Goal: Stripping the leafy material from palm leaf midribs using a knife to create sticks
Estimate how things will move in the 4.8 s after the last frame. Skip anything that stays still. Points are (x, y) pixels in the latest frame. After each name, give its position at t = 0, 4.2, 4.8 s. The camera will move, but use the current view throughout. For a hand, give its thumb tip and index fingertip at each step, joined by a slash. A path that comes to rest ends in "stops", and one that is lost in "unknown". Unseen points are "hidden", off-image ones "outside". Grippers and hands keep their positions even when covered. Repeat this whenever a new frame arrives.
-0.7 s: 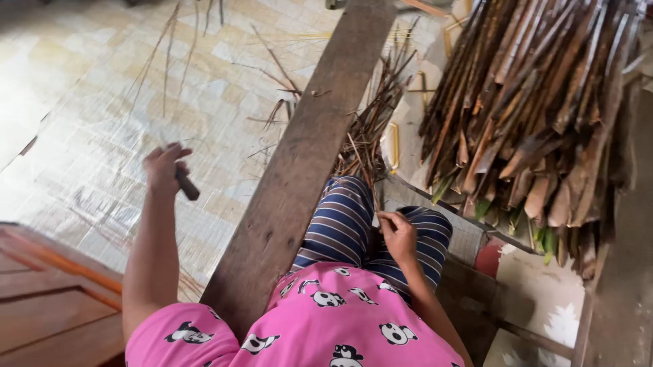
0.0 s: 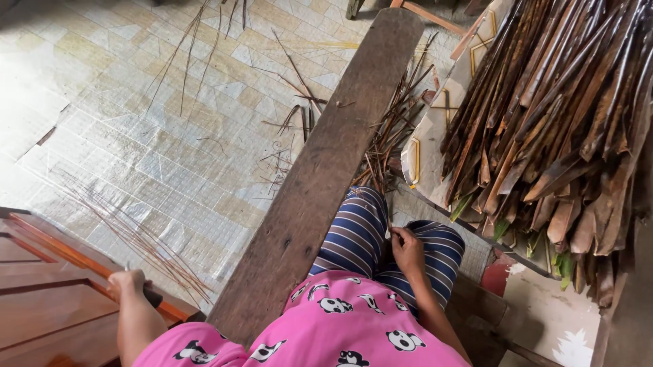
small knife with wooden handle: (143, 288) (380, 130) (382, 134)
left hand: (136, 278)/(138, 282) (382, 114)/(393, 113) (387, 118)/(397, 119)
right hand: (394, 234)/(390, 228) outside (423, 228)/(425, 225)

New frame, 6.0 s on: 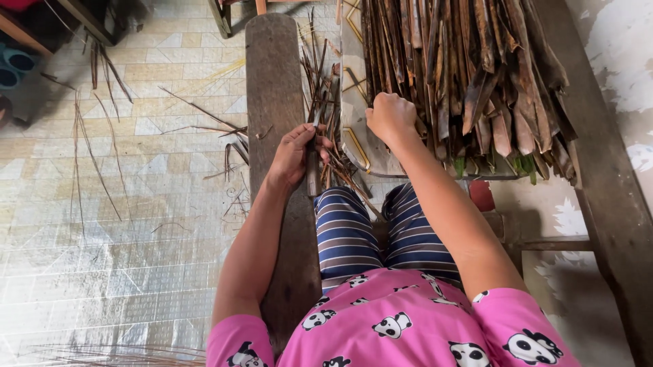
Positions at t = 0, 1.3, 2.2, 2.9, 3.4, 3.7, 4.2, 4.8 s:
small knife with wooden handle: (313, 151) (313, 154) (317, 161) (328, 164) (327, 166) (327, 169) (323, 174) (289, 162)
dried brown palm leaf: hidden (379, 60) (375, 73) (333, 66) (306, 70) (306, 73) (290, 84) (268, 118)
left hand: (314, 129)/(323, 127) (314, 131)/(324, 131) (319, 136)/(328, 134) (334, 144)/(345, 142) (335, 145)/(343, 145) (333, 146)/(341, 144) (337, 150)/(340, 149) (300, 139)/(302, 142)
right hand: (369, 108)/(381, 120) (388, 93)/(380, 99) (372, 126)/(372, 130) (358, 128)/(361, 128) (358, 132)/(358, 130) (357, 138)/(357, 138) (357, 159)/(358, 157) (383, 182)/(384, 187)

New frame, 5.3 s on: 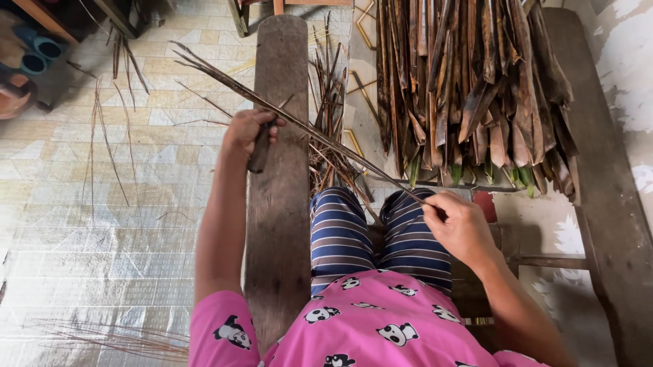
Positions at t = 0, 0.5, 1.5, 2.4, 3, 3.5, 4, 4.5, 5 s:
small knife with wooden handle: (265, 135) (186, 114) (298, 165) (298, 175) (283, 157) (274, 156) stops
dried brown palm leaf: (296, 122) (332, 150) (292, 124) (292, 129) (286, 83) (245, 153) (203, 226) stops
left hand: (274, 115)/(274, 115) (197, 95)/(200, 97) (314, 138)/(307, 156) (316, 149)/(311, 161) (278, 136)/(283, 132) (256, 138)/(260, 138) (253, 137)/(258, 134) (268, 133)/(270, 135) (270, 132)/(275, 135)
right hand: (422, 207)/(422, 211) (498, 238)/(494, 243) (326, 183)/(329, 179) (321, 182)/(319, 177) (317, 74)/(317, 77) (257, 62)/(256, 46) (355, 117)/(352, 125) (376, 159)/(373, 160) (368, 167)/(371, 162)

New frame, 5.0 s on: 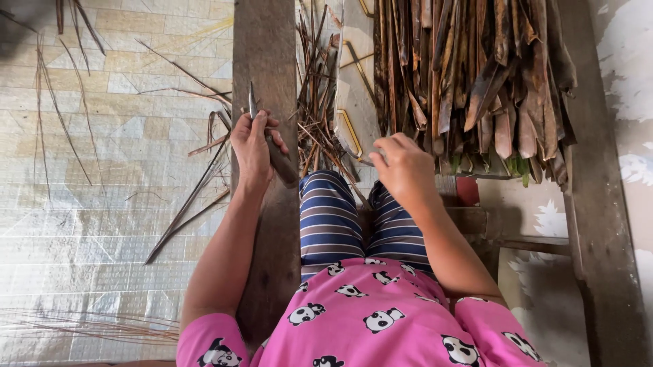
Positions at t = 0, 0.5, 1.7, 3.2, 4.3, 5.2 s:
small knife with wooden handle: (267, 138) (267, 144) (282, 146) (288, 154) (298, 158) (289, 159)
dried brown palm leaf: hidden (380, 48) (386, 41) (376, 49) (293, 43) (249, 63)
left hand: (263, 113)/(268, 116) (262, 113)/(267, 116) (281, 121)/(289, 122) (289, 125)/(300, 127) (306, 132)/(318, 127) (295, 127)/(301, 131)
right hand: (372, 155)/(375, 150) (373, 144)/(382, 133) (392, 132)/(376, 119) (379, 134)/(374, 136) (329, 112)/(329, 127) (328, 147)/(333, 147)

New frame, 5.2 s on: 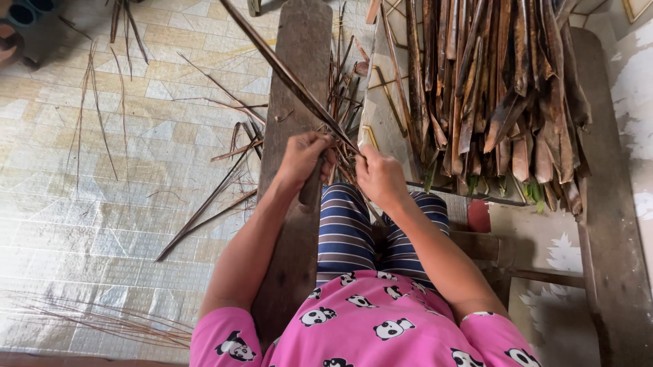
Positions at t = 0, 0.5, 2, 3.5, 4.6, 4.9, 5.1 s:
small knife with wooden handle: (316, 168) (286, 150) (313, 152) (316, 140) (268, 138) (293, 144) (294, 140)
dried brown palm leaf: (291, 80) (282, 101) (306, 83) (287, 106) (228, 133) (216, 160) (216, 160)
thin palm midrib stick: hidden hidden hidden hidden (375, 63) (341, 109) (330, 154)
left hand: (326, 139)/(330, 143) (294, 124)/(296, 127) (339, 132)/(330, 150) (323, 128)/(325, 135) (252, 108)/(261, 118) (290, 108)/(295, 118) (296, 108)/(300, 116)
right hand: (353, 161)/(357, 161) (404, 195)/(408, 196) (358, 145)/(357, 150) (344, 111)/(342, 113) (365, 108)/(365, 111) (369, 182)/(370, 187) (391, 228)/(388, 228)

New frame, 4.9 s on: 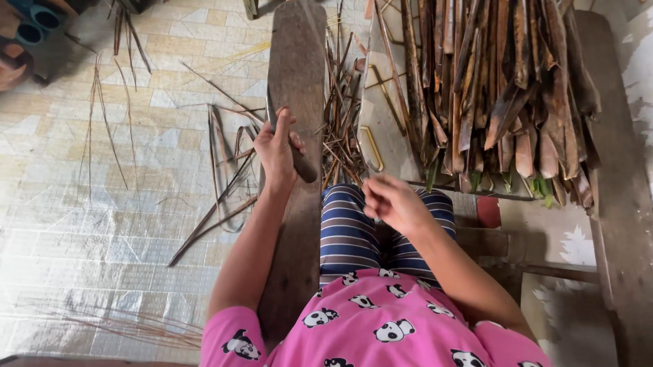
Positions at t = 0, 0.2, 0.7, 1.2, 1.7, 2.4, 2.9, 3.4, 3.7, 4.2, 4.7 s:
small knife with wooden handle: (290, 146) (290, 141) (299, 148) (313, 153) (319, 158) (327, 165) (321, 172) (320, 169) (321, 170) (294, 157) (287, 156)
thin palm midrib stick: (337, 107) (328, 154) (339, 165) (342, 162) (324, 135) (339, 138) (336, 138) (336, 139) (336, 139) (306, 130) (309, 126)
left hand: (284, 109)/(290, 119) (290, 109)/(295, 116) (306, 124)/(310, 130) (328, 130)/(328, 139) (337, 133)/(337, 140) (335, 142)/(341, 132) (334, 144)/(338, 133) (336, 146)/(339, 138) (336, 147)/(339, 139) (301, 128)/(303, 119) (287, 120)/(286, 111)
right hand: (369, 181)/(370, 186) (394, 226)/(391, 226) (449, 264)/(446, 268) (399, 217)/(389, 207) (335, 158)/(333, 154) (347, 135)/(349, 133) (345, 139)/(346, 136) (344, 143)/(346, 141) (345, 146)/(347, 143) (352, 159)/(352, 157) (366, 160)/(366, 158)

